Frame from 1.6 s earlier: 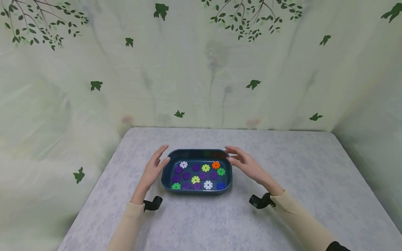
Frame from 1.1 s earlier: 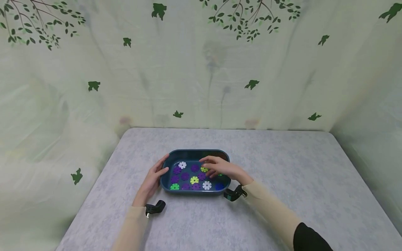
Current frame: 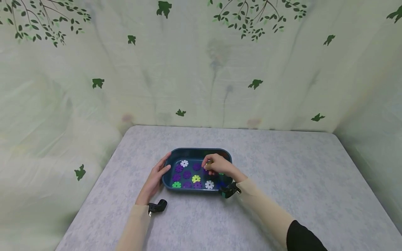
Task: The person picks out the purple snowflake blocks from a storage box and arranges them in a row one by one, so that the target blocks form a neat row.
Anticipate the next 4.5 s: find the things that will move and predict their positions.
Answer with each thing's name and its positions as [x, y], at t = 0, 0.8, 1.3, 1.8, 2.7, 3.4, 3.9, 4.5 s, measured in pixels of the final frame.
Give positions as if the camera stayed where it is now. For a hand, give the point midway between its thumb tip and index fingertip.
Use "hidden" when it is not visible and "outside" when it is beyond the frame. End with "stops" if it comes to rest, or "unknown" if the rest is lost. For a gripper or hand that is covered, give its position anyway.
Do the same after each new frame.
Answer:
purple snowflake block: [207, 167] [240, 169] stops
purple snowflake block: [198, 185] [198, 185] [198, 185] [198, 185] [197, 184] [218, 166] [251, 170] [251, 172]
right hand: [198, 168] [235, 164] [232, 158] [193, 173] [191, 185] [213, 162] [245, 165] [232, 159]

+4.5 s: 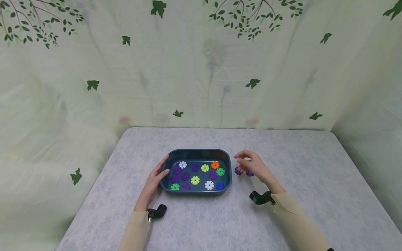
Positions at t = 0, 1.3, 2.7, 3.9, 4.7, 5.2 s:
purple snowflake block: [186, 187] [190, 179] [259, 173] stops
purple snowflake block: [212, 176] [212, 176] [212, 176] [212, 176] [209, 175] [222, 162]
right hand: [230, 159] [185, 177] [250, 164] [201, 169] [200, 172] [214, 158]

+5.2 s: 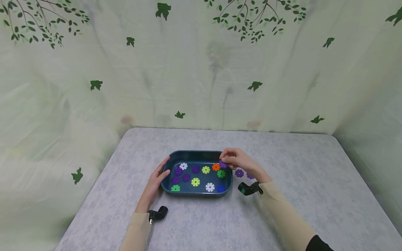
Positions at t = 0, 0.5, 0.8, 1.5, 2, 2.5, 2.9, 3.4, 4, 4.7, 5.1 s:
purple snowflake block: [224, 164] [268, 169] [274, 175] stops
purple snowflake block: [196, 169] [196, 169] [196, 169] [196, 169] [196, 169] [196, 169] [195, 170] [196, 170] [239, 159] [281, 177] [282, 178]
right hand: [215, 159] [261, 165] [268, 172] [243, 159] [198, 158] [188, 164] [187, 168] [189, 166] [232, 155] [275, 173] [268, 165]

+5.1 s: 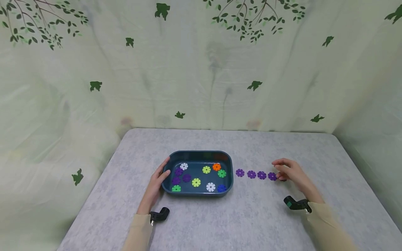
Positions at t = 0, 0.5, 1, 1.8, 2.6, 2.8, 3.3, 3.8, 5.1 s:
purple snowflake block: [187, 178] [187, 178] [187, 178] [186, 178] [205, 164] [220, 159] [273, 167] [295, 177] [293, 179]
right hand: [268, 164] [222, 156] [186, 166] [180, 175] [199, 161] [214, 156] [267, 164] [289, 173] [200, 159]

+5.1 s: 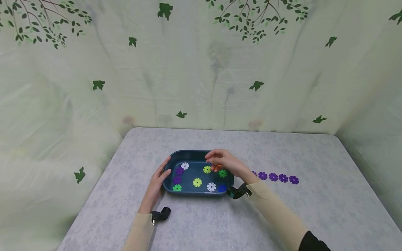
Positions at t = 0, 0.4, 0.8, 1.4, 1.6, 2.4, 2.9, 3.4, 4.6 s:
purple snowflake block: [180, 172] [180, 172] [180, 172] [183, 172] [189, 169] [260, 162] [304, 179] [307, 181] [307, 181]
right hand: [202, 159] [182, 163] [174, 167] [177, 170] [183, 166] [254, 158] [298, 174] [294, 169] [180, 169]

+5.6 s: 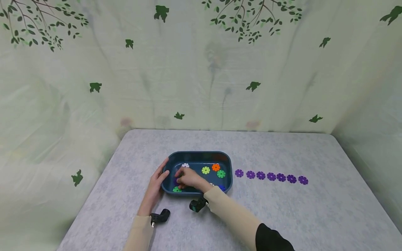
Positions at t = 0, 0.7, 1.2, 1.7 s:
purple snowflake block: [178, 181] [206, 167] [264, 161] [311, 176]
right hand: [170, 179] [200, 164] [259, 158] [303, 172]

